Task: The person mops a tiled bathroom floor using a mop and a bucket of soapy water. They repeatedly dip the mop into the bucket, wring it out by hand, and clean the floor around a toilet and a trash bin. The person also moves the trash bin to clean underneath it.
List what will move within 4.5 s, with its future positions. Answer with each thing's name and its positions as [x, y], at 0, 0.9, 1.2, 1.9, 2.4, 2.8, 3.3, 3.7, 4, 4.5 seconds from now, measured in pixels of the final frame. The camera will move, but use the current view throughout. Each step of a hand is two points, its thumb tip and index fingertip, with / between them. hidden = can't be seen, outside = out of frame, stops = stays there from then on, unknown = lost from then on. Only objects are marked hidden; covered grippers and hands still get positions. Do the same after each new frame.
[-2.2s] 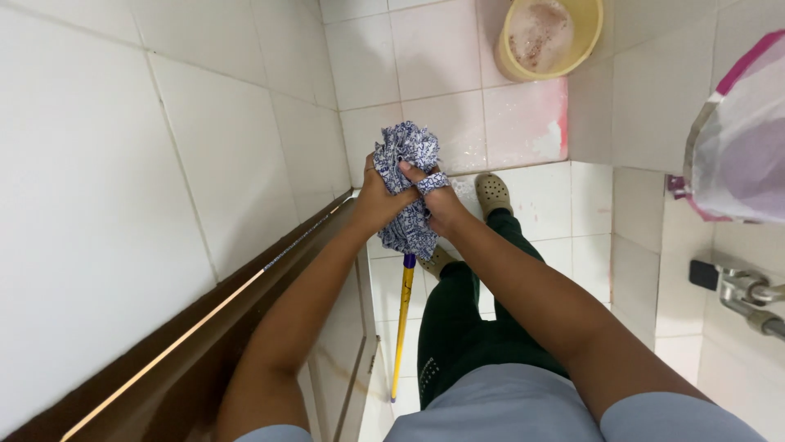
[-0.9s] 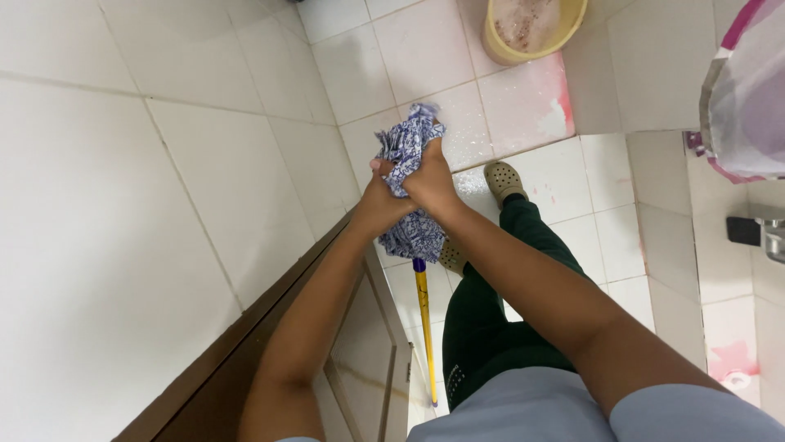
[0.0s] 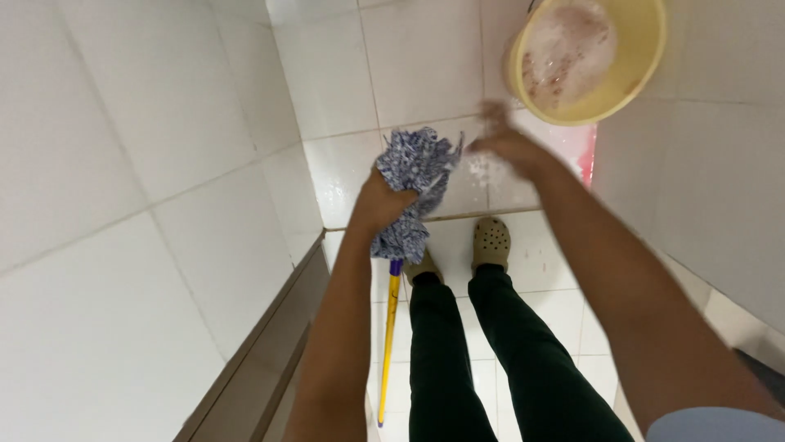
yellow-handled string mop: [395, 268] [394, 251] [395, 241] [441, 293] [473, 311] [502, 327] [554, 276] [547, 263] [540, 286] [496, 381]
yellow plastic bucket: [584, 55] [502, 76] [433, 58] [402, 47] stops
left hand: [414, 194]/[390, 160] [412, 195]/[395, 171] [414, 188]/[394, 162] [499, 262]/[449, 174] [533, 252]/[499, 201] [577, 260]/[527, 198] [617, 266]/[555, 205] [610, 245]/[545, 198] [588, 258]/[529, 200] [608, 308]/[526, 236]
right hand: [466, 153]/[478, 105] [471, 120]/[456, 109] [440, 107]/[434, 103] [512, 173]/[505, 175] [568, 154]/[554, 162] [663, 219]/[606, 189] [612, 251]/[566, 225] [603, 228]/[565, 209] [674, 178]/[623, 161] [619, 220]/[581, 204]

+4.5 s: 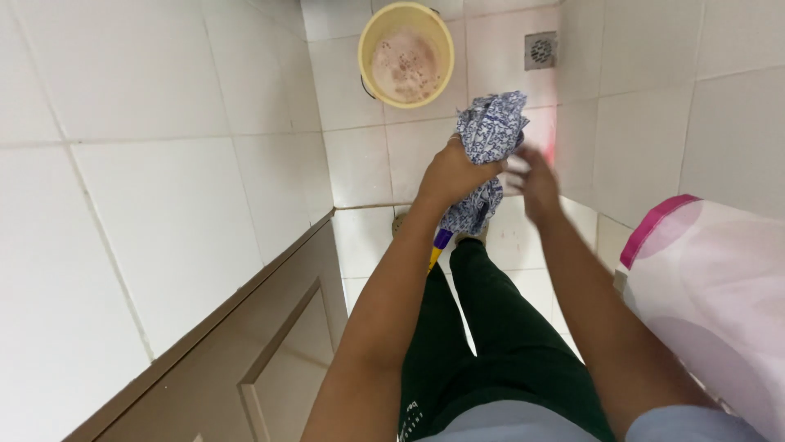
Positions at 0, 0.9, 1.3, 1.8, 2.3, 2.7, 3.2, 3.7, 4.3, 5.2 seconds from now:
yellow-handled string mop: [445, 233] [438, 314] [433, 306] [464, 356] [404, 405] [389, 438] [415, 421] [449, 369] [548, 436] outside
left hand: [503, 168]/[465, 143] [439, 340]/[422, 285] [437, 308]/[433, 301] [460, 329]/[460, 314] outside/[414, 417] outside [393, 435]/[396, 423] [435, 372]/[439, 362] [539, 432]/[536, 422] outside
right hand: [531, 150]/[511, 146] [440, 275]/[449, 269] [457, 289]/[478, 274] outside/[407, 439] [413, 366]/[418, 358] [420, 433]/[423, 406] [415, 423]/[420, 408] [456, 388]/[466, 369] outside outside

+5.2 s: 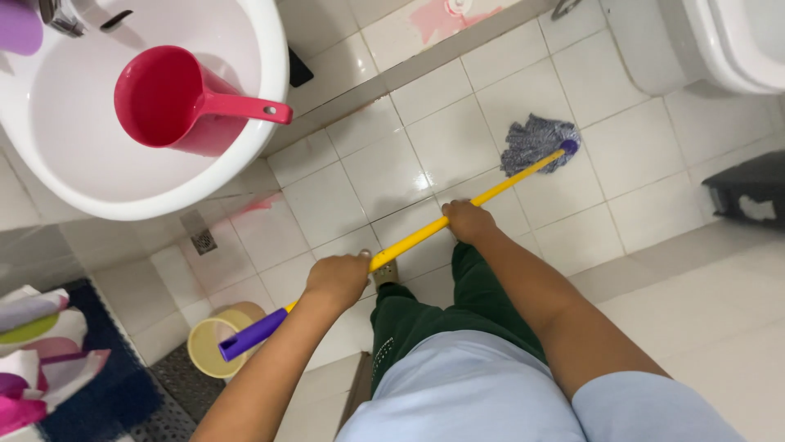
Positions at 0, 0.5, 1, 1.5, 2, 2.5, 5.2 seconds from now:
yellow-handled string mop: [429, 230] [355, 284] [509, 237] [740, 233] [769, 262] [719, 245] hidden
black lidded trash bin: [751, 193] [751, 193] [751, 193] [751, 193] [751, 193] [751, 193] [772, 173]
left hand: [363, 270]/[363, 258] [283, 329]/[281, 308] [440, 275]/[433, 261] [704, 270]/[684, 273] [717, 313]/[686, 305] [678, 302]/[660, 292] [720, 161]/[700, 155]
right hand: [450, 223]/[448, 217] [383, 278]/[374, 265] [489, 250]/[488, 231] [726, 271]/[710, 262] [766, 320]/[734, 324] outside/[783, 289] unknown

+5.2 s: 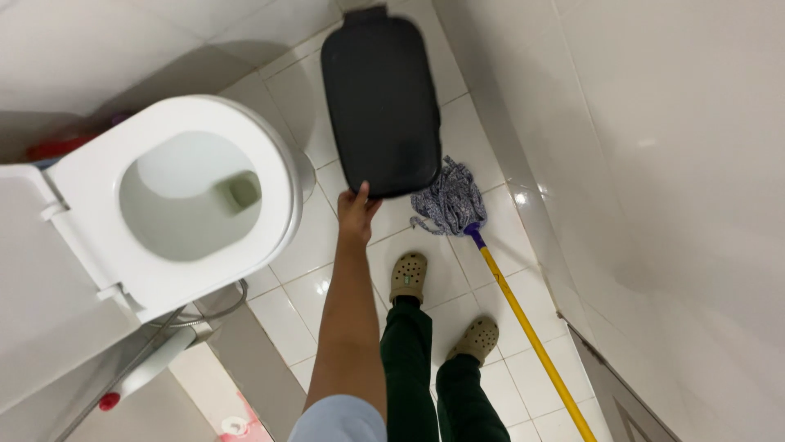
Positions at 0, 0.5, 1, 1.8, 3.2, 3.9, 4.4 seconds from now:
yellow-handled string mop: hidden hidden [509, 292] [504, 413] [500, 350] [500, 343] [444, 335]
black lidded trash bin: [381, 104] [373, 253] [360, 297] [348, 297] stops
left hand: [367, 185]/[362, 186] [378, 325]/[378, 321] [331, 357]/[323, 355] outside [513, 377]/[515, 367] [504, 359]/[509, 346] [461, 339]/[462, 325]

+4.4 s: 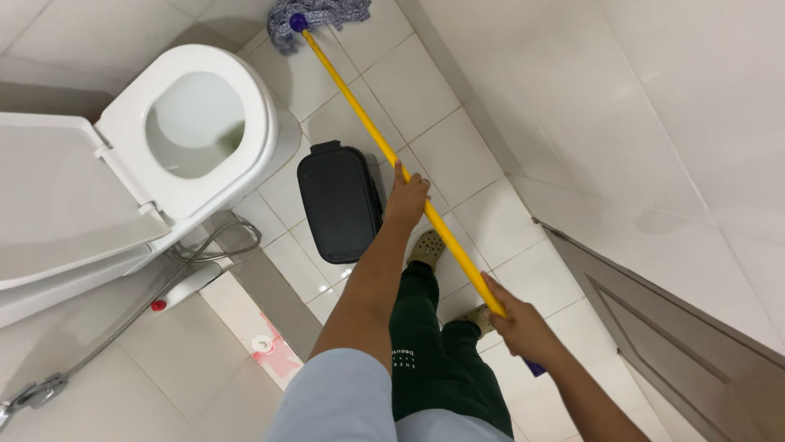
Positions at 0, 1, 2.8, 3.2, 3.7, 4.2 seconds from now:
yellow-handled string mop: [399, 168] [548, 332] [563, 319] [547, 308] [586, 398] [530, 411]
left hand: [427, 197]/[427, 187] [583, 430]/[588, 422] [590, 386]/[607, 372] [556, 330]/[568, 312] outside outside/[584, 433]
right hand: [485, 319]/[484, 273] outside outside outside unknown

